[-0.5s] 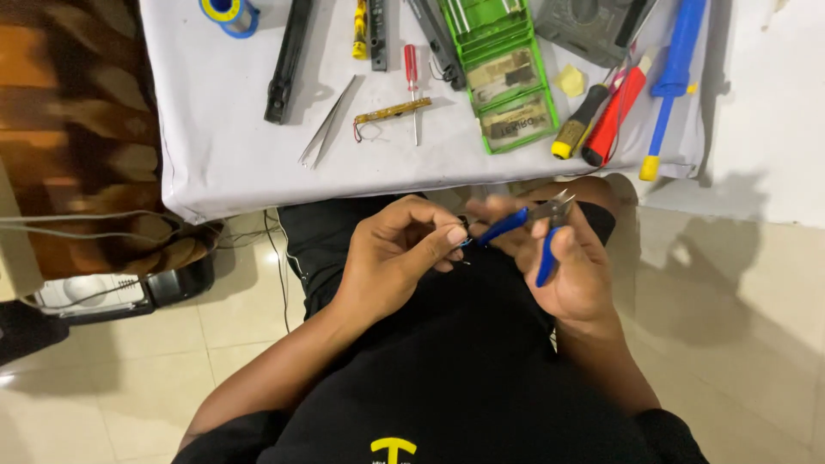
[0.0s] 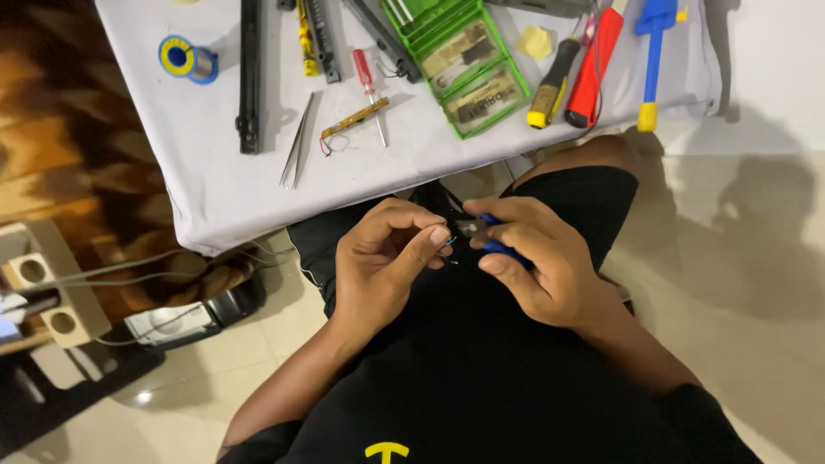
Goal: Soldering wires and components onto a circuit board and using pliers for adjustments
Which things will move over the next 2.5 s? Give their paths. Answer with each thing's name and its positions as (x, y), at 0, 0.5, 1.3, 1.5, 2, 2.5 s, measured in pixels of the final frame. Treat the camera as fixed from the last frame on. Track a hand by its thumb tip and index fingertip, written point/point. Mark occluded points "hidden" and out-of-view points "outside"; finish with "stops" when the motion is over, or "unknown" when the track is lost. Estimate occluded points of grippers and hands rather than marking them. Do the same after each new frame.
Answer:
blue-handled cutting pliers: (490, 235) (477, 239) (462, 246) (470, 247) (485, 249) (473, 246)
small component with wires: (450, 242) (441, 242) (422, 251) (428, 254) (446, 255) (434, 253)
left hand: (443, 230)/(440, 222) (434, 231)/(431, 227) (417, 237)/(412, 231) (423, 238)/(420, 233) (439, 240)/(438, 236) (427, 240)/(427, 237)
right hand: (479, 259)/(487, 246) (461, 253)/(483, 253) (450, 257)/(478, 262) (457, 256)/(483, 262) (473, 255)/(494, 265) (457, 258)/(483, 264)

